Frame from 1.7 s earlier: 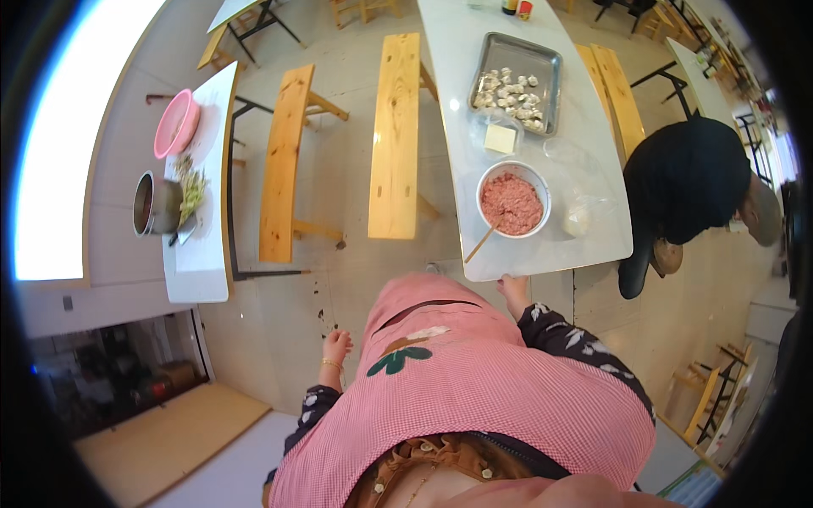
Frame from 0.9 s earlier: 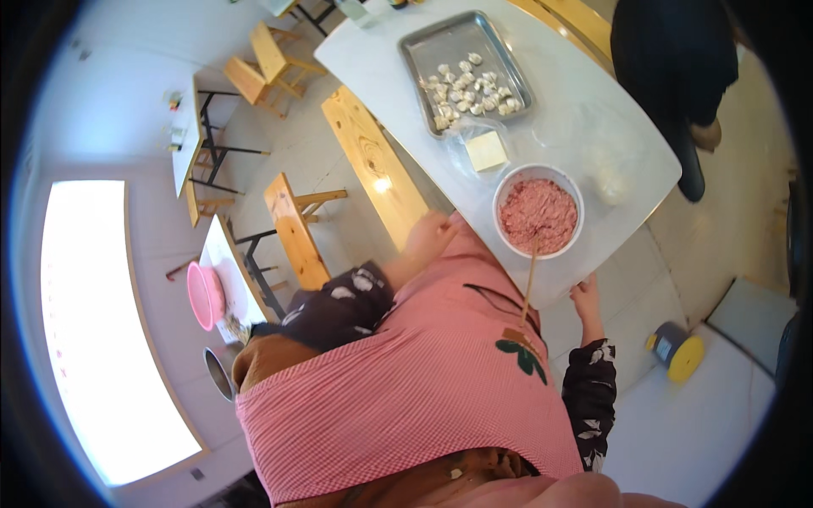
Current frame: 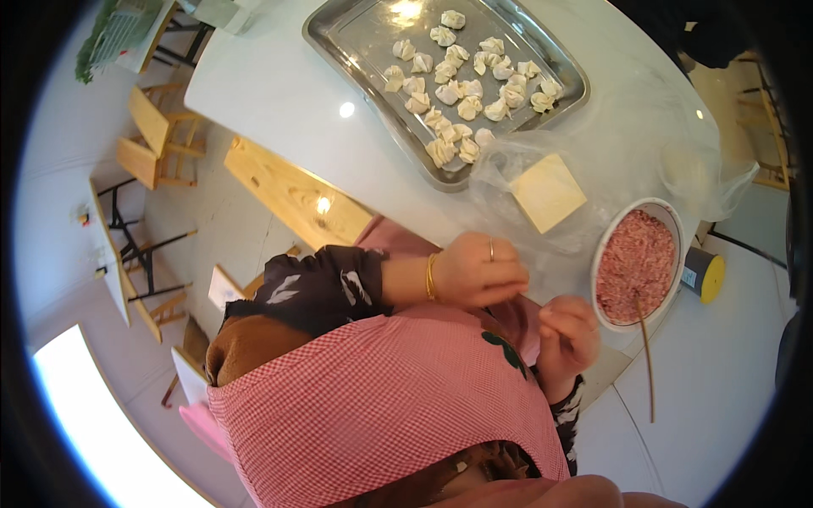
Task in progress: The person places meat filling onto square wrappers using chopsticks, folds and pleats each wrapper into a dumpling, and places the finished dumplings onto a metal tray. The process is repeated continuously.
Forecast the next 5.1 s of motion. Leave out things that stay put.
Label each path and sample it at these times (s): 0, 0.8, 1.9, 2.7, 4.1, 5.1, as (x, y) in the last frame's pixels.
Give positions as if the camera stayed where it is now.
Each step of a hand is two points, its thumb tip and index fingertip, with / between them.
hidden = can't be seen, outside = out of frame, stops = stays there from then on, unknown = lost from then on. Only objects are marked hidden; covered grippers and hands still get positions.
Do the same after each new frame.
wooden chopstick: (647, 356) (647, 356) (647, 356) (635, 378) (643, 374) (628, 357)
square dumpling wrapper: (547, 192) (561, 182) (535, 210) (534, 299) (605, 279) (608, 278)
left hand: (518, 288)/(516, 282) (462, 315)/(460, 308) (528, 188)/(556, 183) (535, 276)/(554, 282) (600, 234)/(626, 254) (597, 227)/(631, 251)
right hand: (542, 317)/(546, 313) (555, 204)/(558, 200) (548, 324)/(567, 312) (652, 367)/(635, 357) (661, 413)/(650, 392) (626, 395)/(627, 378)

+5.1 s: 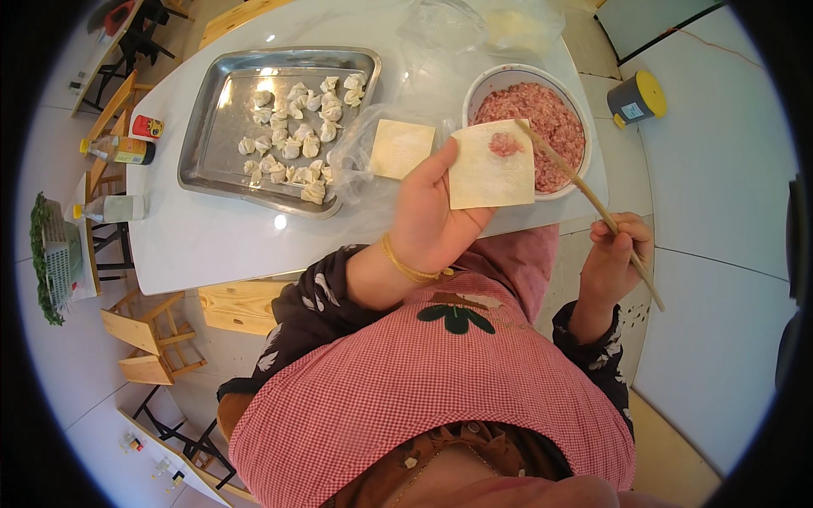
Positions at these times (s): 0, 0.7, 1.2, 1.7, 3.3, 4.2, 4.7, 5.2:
wooden chopstick: (594, 206) (567, 191) (572, 211) (567, 210) (519, 205) (594, 212) (592, 189) (590, 200)
square dumpling wrapper: (492, 164) (489, 166) (485, 164) (488, 152) (429, 125) (299, 145) (241, 167) hidden
left hand: (447, 139)/(495, 127) (452, 141)/(494, 120) (493, 156)/(500, 109) (479, 143)/(485, 130) (426, 118)/(432, 96) (292, 148)/(309, 156) (243, 162)/(239, 156) (415, 169)/(399, 145)
right hand: (629, 236)/(618, 223) (610, 218)/(601, 214) (609, 245)/(600, 230) (598, 242)/(590, 226) (527, 236)/(528, 254) (596, 220)/(594, 237) (603, 221)/(605, 236) (612, 228)/(608, 218)

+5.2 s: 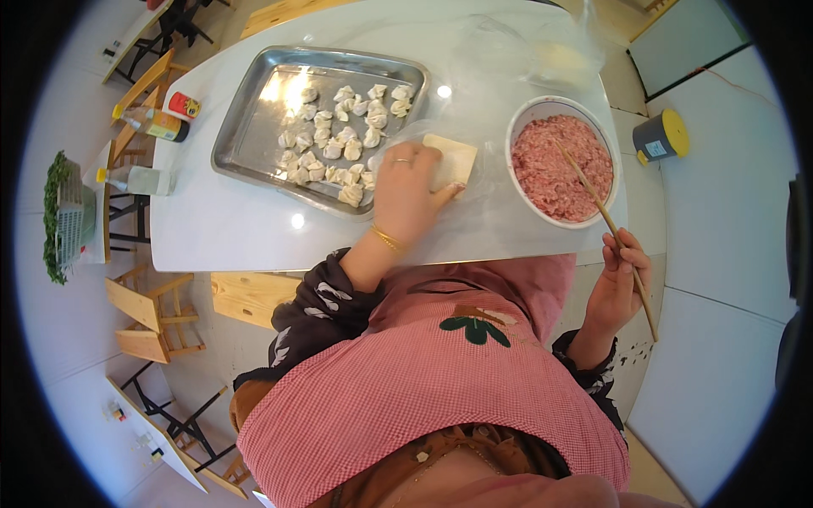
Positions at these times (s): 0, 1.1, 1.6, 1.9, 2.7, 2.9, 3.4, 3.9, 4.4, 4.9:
wooden chopstick: (612, 231) (609, 226) (609, 227) (609, 227) (608, 227) (607, 226) (608, 228) (595, 244) (594, 246) (623, 264)
square dumpling wrapper: (450, 163) (450, 163) (450, 163) (450, 163) (450, 163) (450, 163) (450, 165) (466, 179) (480, 214) (503, 256)
left hand: (450, 184)/(439, 160) (431, 142)/(425, 141) (432, 151)/(433, 141) (430, 154)/(431, 144) (426, 157)/(425, 136) (429, 155)/(429, 134) (430, 154)/(428, 145) (441, 163)/(449, 147) (483, 210)/(476, 166) (503, 242)/(502, 215)
right hand: (629, 259)/(626, 250) (630, 258)/(626, 244) (626, 258)/(622, 243) (626, 258)/(621, 245) (625, 256)/(622, 243) (625, 256)/(621, 243) (626, 256)/(621, 242) (608, 248)/(592, 234) (613, 249)/(597, 239) (645, 266)/(626, 264)

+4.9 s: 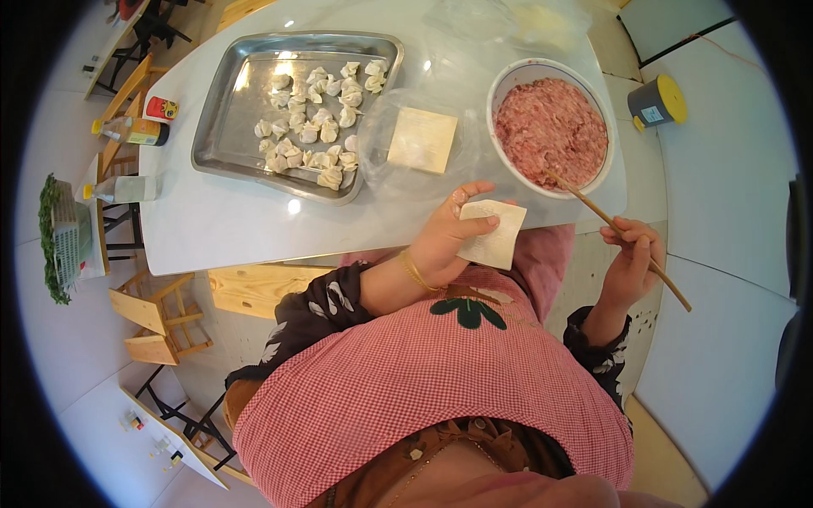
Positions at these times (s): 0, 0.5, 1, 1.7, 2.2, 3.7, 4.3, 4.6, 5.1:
wooden chopstick: (622, 235) (613, 231) (619, 233) (589, 219) (591, 207) (577, 212) (576, 213) (572, 209) (553, 219)
square dumpling wrapper: (492, 232) (483, 216) (487, 197) (489, 185) (502, 178) (498, 195) (495, 165) (490, 159) (484, 152)
left hand: (493, 217)/(491, 187) (475, 197)/(480, 185) (464, 175)/(496, 166) (461, 163)/(493, 150) (473, 155)/(511, 141) (509, 175)/(506, 135) (492, 157)/(488, 130) (482, 150)/(483, 133) (451, 134)/(489, 116)
right hand: (646, 238)/(626, 236) (639, 230)/(619, 232) (654, 248)/(637, 246) (642, 233)/(624, 236) (639, 236)/(624, 229) (626, 227)/(612, 228) (627, 240)/(606, 236) (618, 238)/(602, 230) (571, 243)/(566, 242)

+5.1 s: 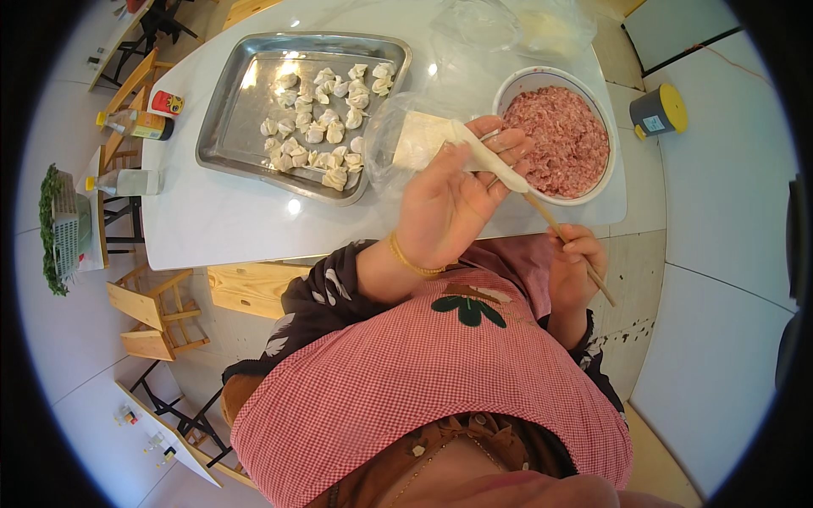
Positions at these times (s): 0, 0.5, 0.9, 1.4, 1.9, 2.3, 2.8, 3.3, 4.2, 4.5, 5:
wooden chopstick: (554, 225) (545, 227) (540, 223) (532, 225) (575, 209) (581, 213) (535, 219) (605, 218) (545, 160) (569, 170) (525, 181)
square dumpling wrapper: (489, 157) (446, 147) (450, 150) hidden hidden hidden hidden hidden hidden hidden hidden
square dumpling wrapper: (420, 140) (420, 140) (420, 140) (420, 140) (420, 140) (420, 140) (420, 140) (434, 142) (477, 208) (524, 172) (482, 208)
left hand: (458, 139)/(495, 122) (431, 123)/(441, 128) (437, 131)/(440, 105) (421, 133)/(445, 143) (332, 106)/(323, 99) (429, 162)/(436, 148) (370, 169)/(374, 134) (420, 170)/(422, 162) (473, 178)/(475, 169) (483, 170)/(488, 153) (472, 174)/(509, 173)
right hand: (571, 248)/(566, 247) (567, 266)/(564, 274) (565, 263)/(560, 271) (551, 268)/(550, 271) (601, 256)/(594, 260) (606, 250)/(596, 244) (553, 240)/(539, 236) (629, 231)/(615, 219) (497, 187)/(518, 148) (522, 177)/(545, 169) (512, 254)/(522, 219)

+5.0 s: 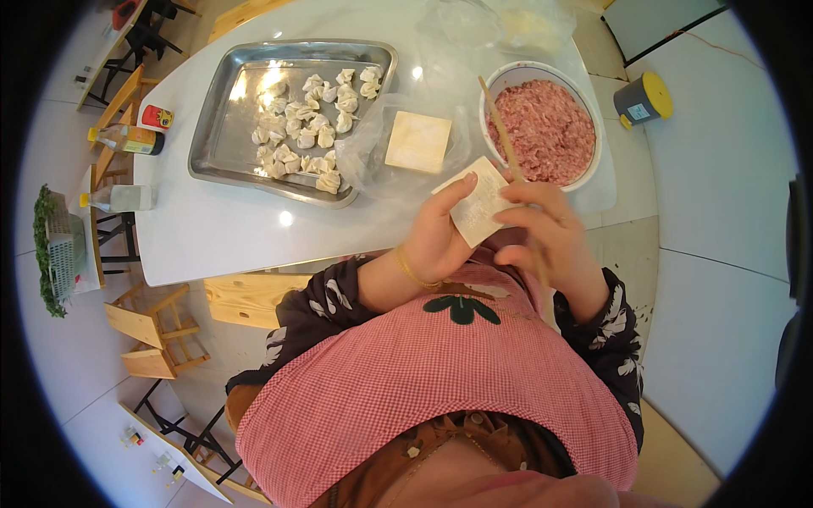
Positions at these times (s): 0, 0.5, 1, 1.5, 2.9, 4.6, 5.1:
wooden chopstick: (516, 171) (608, 217) (613, 217) (613, 199) (597, 234) (565, 218) (572, 222)
square dumpling wrapper: (475, 201) (478, 213) (477, 212) (487, 179) (492, 203) (483, 195) (490, 181)
left hand: (463, 169)/(499, 166) (468, 193)/(493, 188) (464, 192)/(493, 187) (452, 152)/(495, 147) (467, 171)/(508, 175) (452, 164)/(498, 162) (489, 182)/(507, 150)
right hand: (508, 244)/(515, 209) (644, 213)/(607, 218) (650, 206)/(615, 217) (663, 210)/(640, 212) (626, 240)/(617, 245) (604, 238)/(595, 241) (619, 255)/(607, 255)

